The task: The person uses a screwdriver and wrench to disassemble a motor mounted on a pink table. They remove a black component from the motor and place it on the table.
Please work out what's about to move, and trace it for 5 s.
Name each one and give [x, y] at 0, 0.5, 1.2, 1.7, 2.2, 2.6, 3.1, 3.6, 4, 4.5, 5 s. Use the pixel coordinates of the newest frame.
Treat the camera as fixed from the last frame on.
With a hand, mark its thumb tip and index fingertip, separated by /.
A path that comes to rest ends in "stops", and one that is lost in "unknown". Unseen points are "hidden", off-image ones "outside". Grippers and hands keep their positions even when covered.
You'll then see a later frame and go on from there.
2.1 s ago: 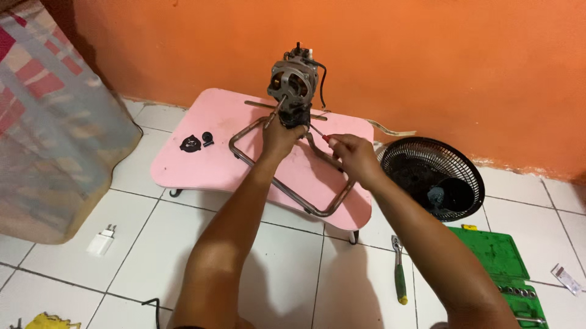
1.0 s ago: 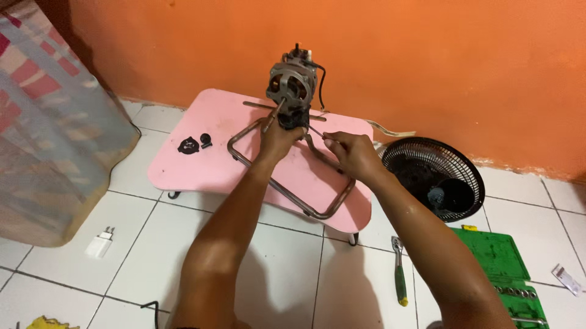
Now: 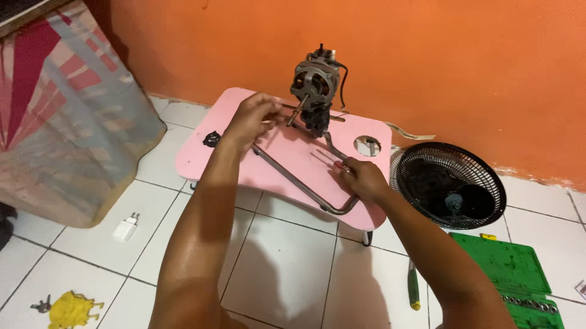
red and clear screwdriver: [338, 165] [328, 173] [327, 172] [327, 173] [327, 173] [333, 165] stops
left hand: [275, 107]/[277, 109] [294, 108]/[292, 111] [292, 110]/[294, 110] [287, 112]/[294, 109] [287, 113]/[292, 109] [284, 126]/[288, 126] [282, 113]/[286, 118] [293, 112]/[298, 120] [293, 113]/[295, 123] [289, 113]/[295, 120] [286, 115]/[294, 117]
right hand: [341, 173]/[344, 169] [324, 180]/[331, 176] [324, 179]/[330, 175] [325, 180]/[331, 176] [325, 181]/[331, 175] [332, 173]/[339, 170] [338, 174]/[345, 172] stops

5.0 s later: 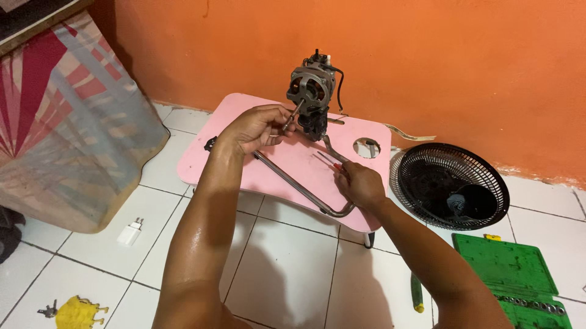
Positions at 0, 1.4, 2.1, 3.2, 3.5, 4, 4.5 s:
fan motor on metal stand: [312, 94] [316, 91] [316, 92] [310, 94] [308, 94] [303, 95] [299, 98]
red and clear screwdriver: [337, 166] [311, 132] hidden [350, 144] [350, 148] [375, 152] [351, 162]
left hand: [285, 116]/[292, 118] [287, 115]/[289, 115] [287, 117]/[293, 112] [319, 134]/[315, 117] [318, 134]/[318, 124] [322, 134]/[321, 123] [324, 129]/[317, 116]
right hand: [337, 175]/[344, 174] [297, 123]/[300, 114] [298, 119]/[299, 121] [361, 157]/[362, 143] [360, 160]/[359, 147] [379, 161]/[383, 155] [365, 175]/[361, 163]

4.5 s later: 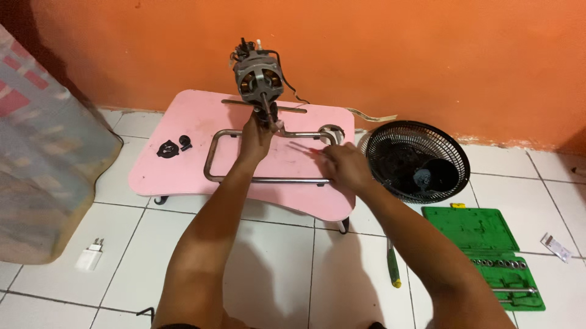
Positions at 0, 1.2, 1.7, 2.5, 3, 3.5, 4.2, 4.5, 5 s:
fan motor on metal stand: [260, 89] [277, 83] stops
green-handled ratchet wrench: [392, 260] [392, 260] [427, 265] [470, 266] [452, 274] [452, 275] [447, 273] [455, 258] [394, 170]
small metal socket: hidden hidden hidden hidden hidden hidden hidden [491, 233] [405, 135]
left hand: [282, 121]/[274, 109] [408, 230]/[401, 218] [428, 240]/[431, 232] [481, 246]/[480, 236] [460, 251]/[455, 241] [462, 252]/[458, 240] [458, 253]/[454, 241] [455, 231]/[453, 224] [391, 134]/[390, 128]
right hand: [330, 164]/[325, 153] [493, 261]/[492, 251] [479, 245]/[478, 242] [487, 245]/[492, 245] [512, 259]/[514, 256] [502, 257]/[500, 253] [486, 256]/[482, 249] [488, 235]/[494, 232] [402, 139]/[404, 131]

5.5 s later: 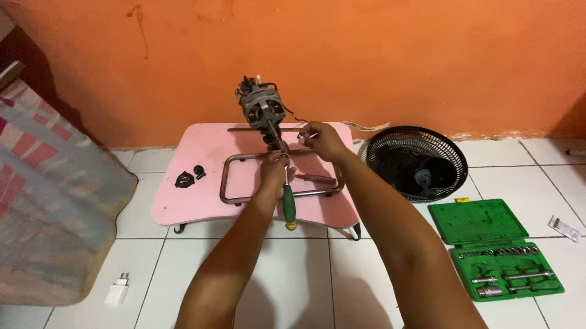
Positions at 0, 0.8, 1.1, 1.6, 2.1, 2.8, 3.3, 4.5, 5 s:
green-handled ratchet wrench: [287, 195] [271, 178] [271, 177] [272, 175] [271, 178] [282, 194] [276, 192] [285, 195] [293, 188]
small metal socket: [301, 138] [306, 136] [300, 135] [298, 138] [303, 130] [298, 160] [299, 151] [289, 155] [298, 153]
left hand: [285, 159]/[284, 156] [272, 144]/[272, 135] [274, 140]/[274, 133] [275, 139]/[272, 131] [274, 146]/[271, 134] [291, 165]/[286, 151] [292, 156]/[288, 149] [297, 162]/[287, 152] [296, 162]/[297, 150]
right hand: [303, 142]/[303, 138] [314, 136]/[308, 131] [305, 136]/[304, 133] [301, 137]/[298, 135] [308, 130]/[306, 127] [301, 160]/[295, 155] [305, 149]/[310, 152] [296, 150]/[292, 155] [303, 150]/[294, 152]

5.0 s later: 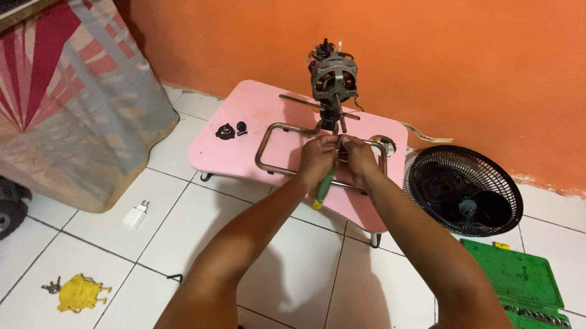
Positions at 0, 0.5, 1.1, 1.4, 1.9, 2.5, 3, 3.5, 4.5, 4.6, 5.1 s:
green-handled ratchet wrench: [327, 176] [374, 176] [358, 167] [351, 164] [345, 162] [334, 168] [337, 176] [336, 173] stops
small metal socket: [340, 142] [371, 140] [359, 133] [350, 125] [342, 125] hidden hidden hidden hidden hidden hidden
left hand: [336, 151]/[339, 139] [351, 172]/[365, 172] [290, 125]/[279, 102] [285, 114]/[255, 101] [290, 110]/[262, 98] [288, 112]/[261, 104] stops
right hand: [346, 140]/[336, 140] [380, 137]/[376, 143] [371, 129]/[361, 136] [359, 120]/[355, 127] [353, 122]/[348, 126] [314, 126]/[326, 111] [318, 123]/[335, 120] [319, 126]/[334, 122] stops

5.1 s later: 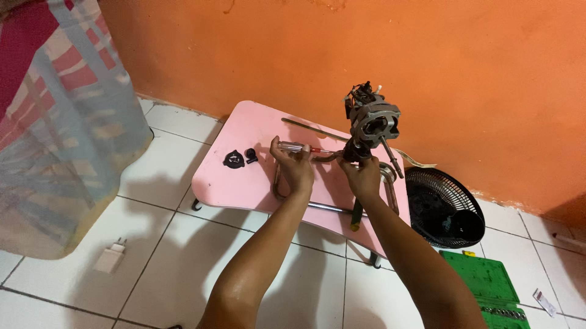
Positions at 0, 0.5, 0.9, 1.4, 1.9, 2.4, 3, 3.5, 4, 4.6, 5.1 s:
green-handled ratchet wrench: [358, 205] [358, 204] [360, 205] [369, 194] [364, 190] [363, 202] [365, 195] [364, 194] [361, 191] [362, 191] [365, 187]
right hand: [340, 161]/[348, 155] [339, 161]/[346, 156] [346, 163]/[360, 145] [361, 159]/[359, 160] [362, 154]/[352, 156] [366, 159]/[360, 151] [375, 159]/[363, 157] [372, 166]/[361, 157] [361, 162]/[354, 167] [363, 164]/[364, 167] [363, 154]/[358, 158]

